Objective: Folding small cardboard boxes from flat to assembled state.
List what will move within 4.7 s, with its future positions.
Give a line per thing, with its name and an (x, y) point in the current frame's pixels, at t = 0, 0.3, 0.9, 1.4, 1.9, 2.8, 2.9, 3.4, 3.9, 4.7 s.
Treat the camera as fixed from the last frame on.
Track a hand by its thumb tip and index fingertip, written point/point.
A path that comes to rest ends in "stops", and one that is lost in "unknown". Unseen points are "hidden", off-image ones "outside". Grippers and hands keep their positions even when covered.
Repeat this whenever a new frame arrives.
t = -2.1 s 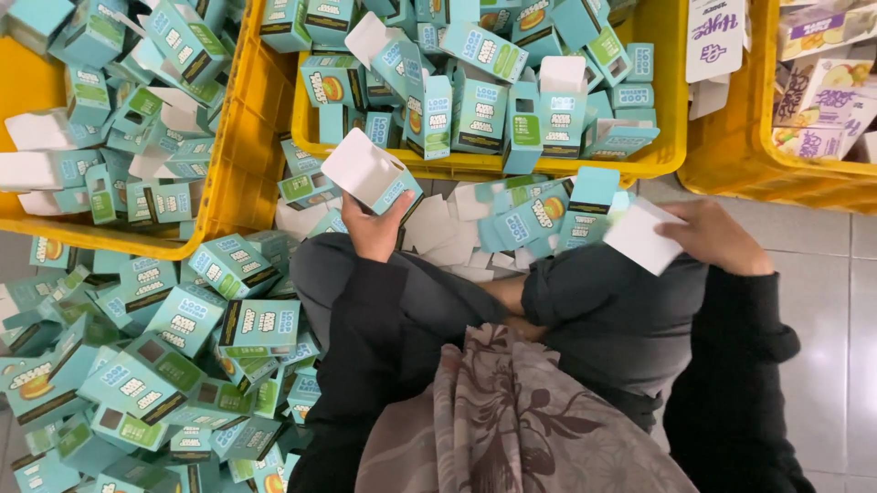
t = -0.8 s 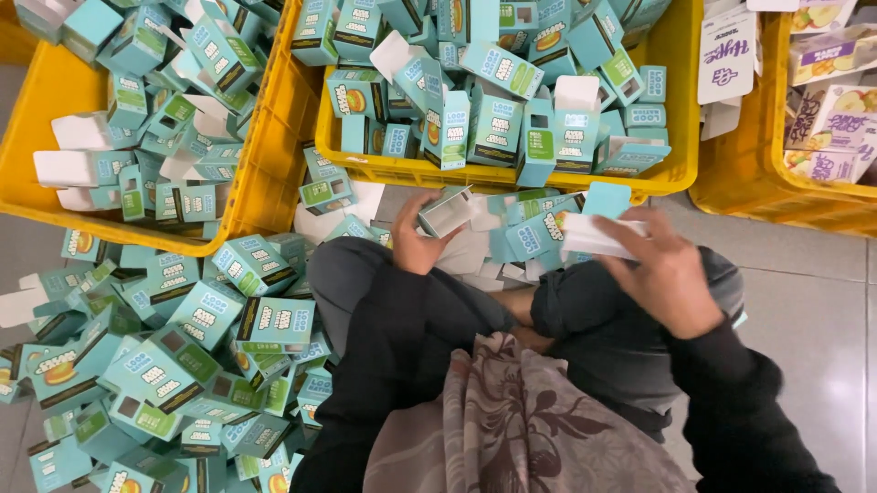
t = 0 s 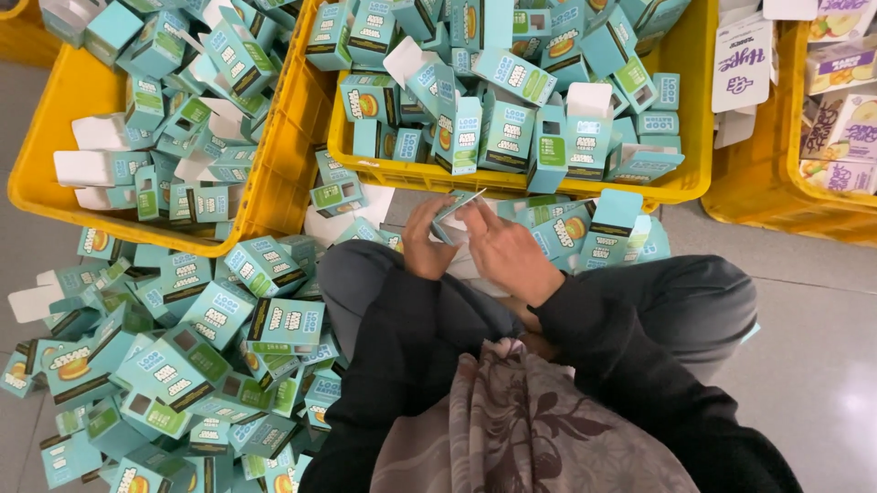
teal cardboard box: (455, 218) (455, 219) (460, 216) (460, 216) (504, 243) (520, 280) (516, 280) (510, 262) (506, 267) (507, 259)
left hand: (463, 232)/(453, 203) (456, 223)/(454, 202) (462, 221)/(453, 203) (460, 229)/(446, 202) (514, 257)/(483, 209) (517, 284)/(510, 263) (516, 281)/(508, 259) (540, 305)/(497, 237) (528, 297)/(477, 232) (525, 292)/(473, 226)
right hand: (472, 229)/(463, 212) (467, 228)/(453, 230) (469, 240)/(448, 234) (462, 233)/(445, 221) (520, 257)/(532, 205) (536, 269)/(543, 265) (531, 274)/(549, 248) (530, 265)/(531, 252) (517, 264)/(529, 249) (514, 233)/(508, 220)

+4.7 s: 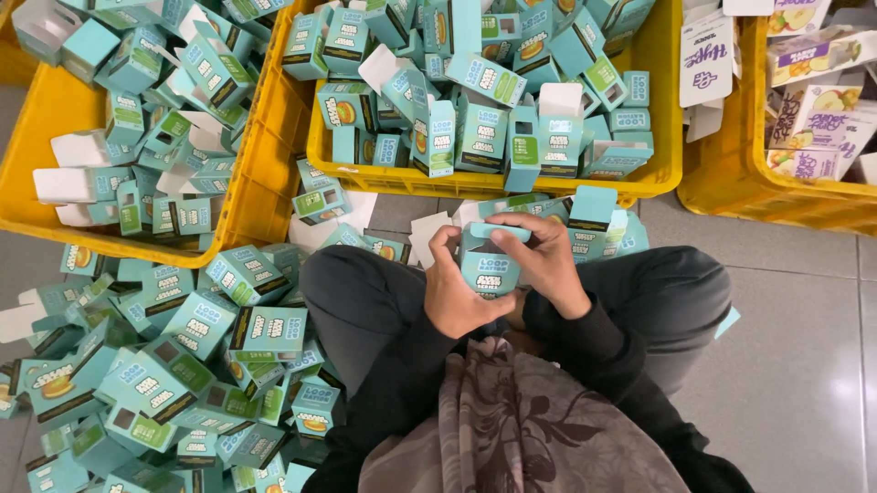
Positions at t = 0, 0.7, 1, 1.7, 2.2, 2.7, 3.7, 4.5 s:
teal cardboard box: (491, 260) (492, 255) (495, 257) (510, 262) (510, 265) (506, 267) hidden hidden
left hand: (510, 292)/(456, 229) (514, 282)/(457, 213) (522, 285)/(465, 213) (513, 255)/(496, 220) (512, 260)/(494, 232) (509, 261)/(494, 243) (117, 314)/(54, 311) (488, 92)/(447, 55)
right hand: (496, 234)/(490, 221) (494, 252)/(484, 222) (497, 251)/(486, 222) (515, 241)/(528, 220) (512, 246)/(526, 232) (510, 250)/(526, 250) (528, 257)/(529, 241) (535, 247)/(535, 236)

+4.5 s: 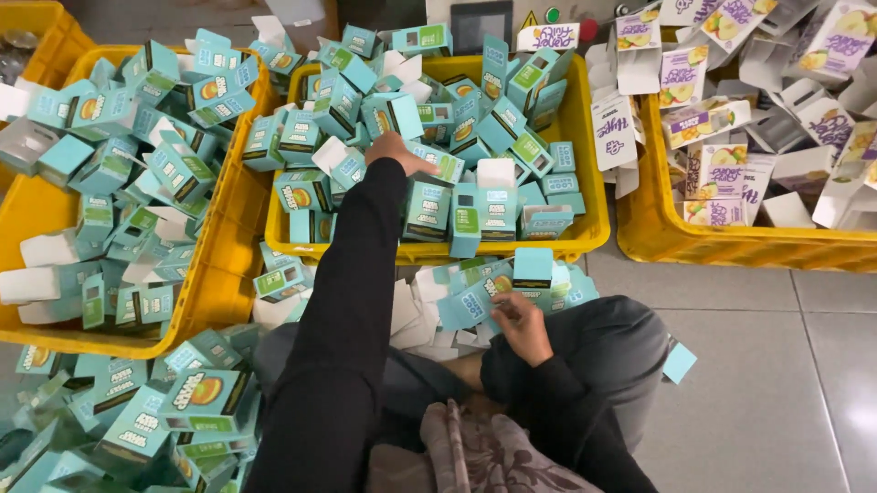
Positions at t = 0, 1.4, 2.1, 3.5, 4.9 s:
teal cardboard box: (432, 162) (420, 315) (321, 293) (307, 282) (310, 284)
white cardboard insert: hidden hidden hidden (420, 295) (625, 348)
left hand: (437, 173)/(399, 143) (466, 358)/(419, 309) (351, 298)/(322, 281) (352, 293)/(315, 275) (345, 298)/(319, 278)
right hand: (493, 312)/(492, 302) (422, 350)/(448, 288) (408, 325)/(395, 311) (436, 292)/(418, 292) (648, 337)/(642, 317)

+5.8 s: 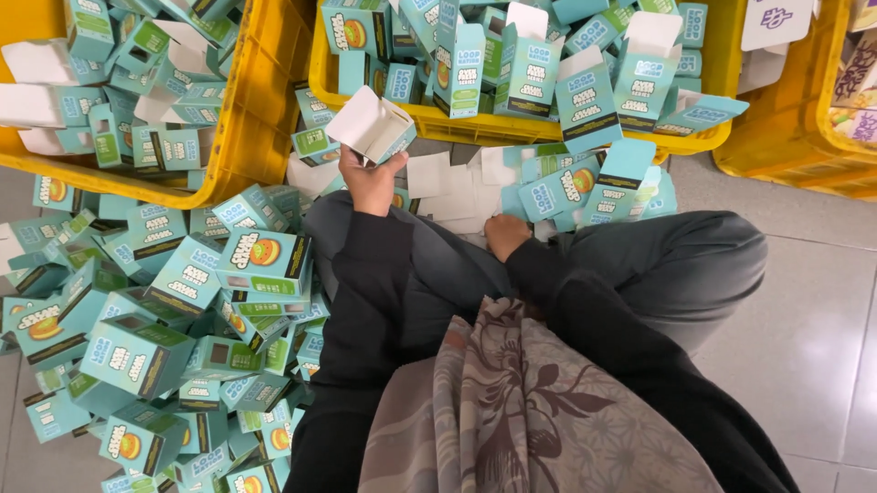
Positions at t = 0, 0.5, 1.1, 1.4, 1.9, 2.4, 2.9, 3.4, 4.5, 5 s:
teal cardboard box: (373, 129) (371, 122) (392, 116) (390, 106) (398, 105) (405, 110) (432, 131) (442, 133) (446, 139) (464, 161)
white cardboard insert: hidden hidden hidden (518, 184) (711, 217) (723, 249) (720, 256) (458, 135) hidden hidden
left hand: (409, 158)/(370, 128) (409, 152)/(367, 120) (425, 147)/(384, 114) (427, 138)/(382, 104) (433, 140)/(391, 103) (429, 146)/(399, 112) (442, 157)/(421, 119) (446, 160)/(434, 113) (456, 156)/(441, 118) (489, 202)/(443, 149)
right hand: (497, 233)/(499, 237) (497, 231)/(501, 237) (498, 221)/(500, 229) (546, 178)/(549, 165) (749, 206)/(749, 194) (714, 278)/(736, 239) (720, 285)/(737, 247) (478, 149)/(451, 137) (448, 146)/(456, 137) (501, 192)/(516, 156)

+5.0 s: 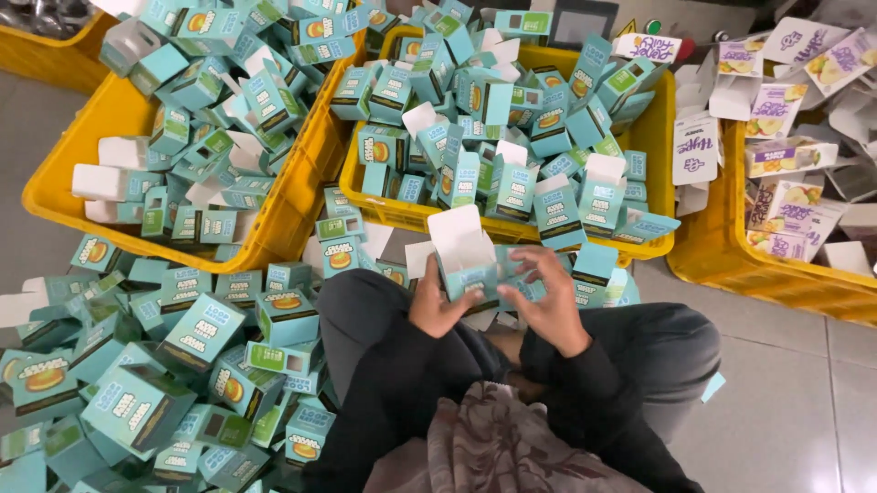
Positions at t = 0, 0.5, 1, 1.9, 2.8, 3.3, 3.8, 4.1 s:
teal cardboard box: (466, 257) (502, 287) (506, 307) (517, 341) (506, 317) (508, 316) (511, 318) (515, 317)
left hand: (488, 292)/(448, 247) (515, 324)/(466, 255) (528, 349)/(500, 281) (529, 366)/(487, 296) (523, 353)/(463, 270) (523, 350)/(469, 272) (526, 357)/(471, 268) (533, 355)/(480, 258)
right hand: (499, 283)/(512, 254) (513, 317)/(531, 267) (518, 333)/(525, 286) (522, 342)/(544, 341) (514, 306)/(508, 284) (509, 303)/(506, 283) (527, 298)/(509, 283) (531, 295)/(518, 278)

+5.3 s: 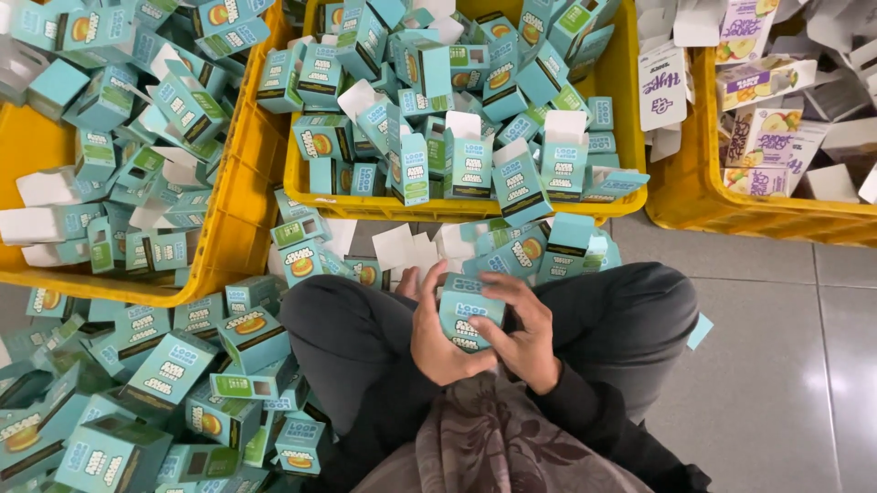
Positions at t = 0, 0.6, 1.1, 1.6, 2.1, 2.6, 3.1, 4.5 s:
teal cardboard box: (470, 312) (455, 308) (430, 307) (431, 307) (485, 290) (485, 302) (335, 297) hidden
teal cardboard box: (563, 157) (563, 157) (592, 120) (581, 140) (581, 145) (581, 145) (581, 145) (358, 275)
left hand: (499, 346)/(447, 263) (489, 334)/(441, 267) (471, 330)/(416, 274) (473, 329)/(415, 274) (505, 302)/(462, 249) (476, 294)/(472, 269) (332, 289)/(288, 273) (397, 290)/(347, 267)
right hand: (470, 319)/(482, 289) (553, 151)/(549, 133) (585, 128)/(582, 113) (581, 174)/(562, 159) (502, 276)/(497, 248) (496, 289)/(497, 278) (553, 247)/(560, 216) (451, 220)/(446, 192)

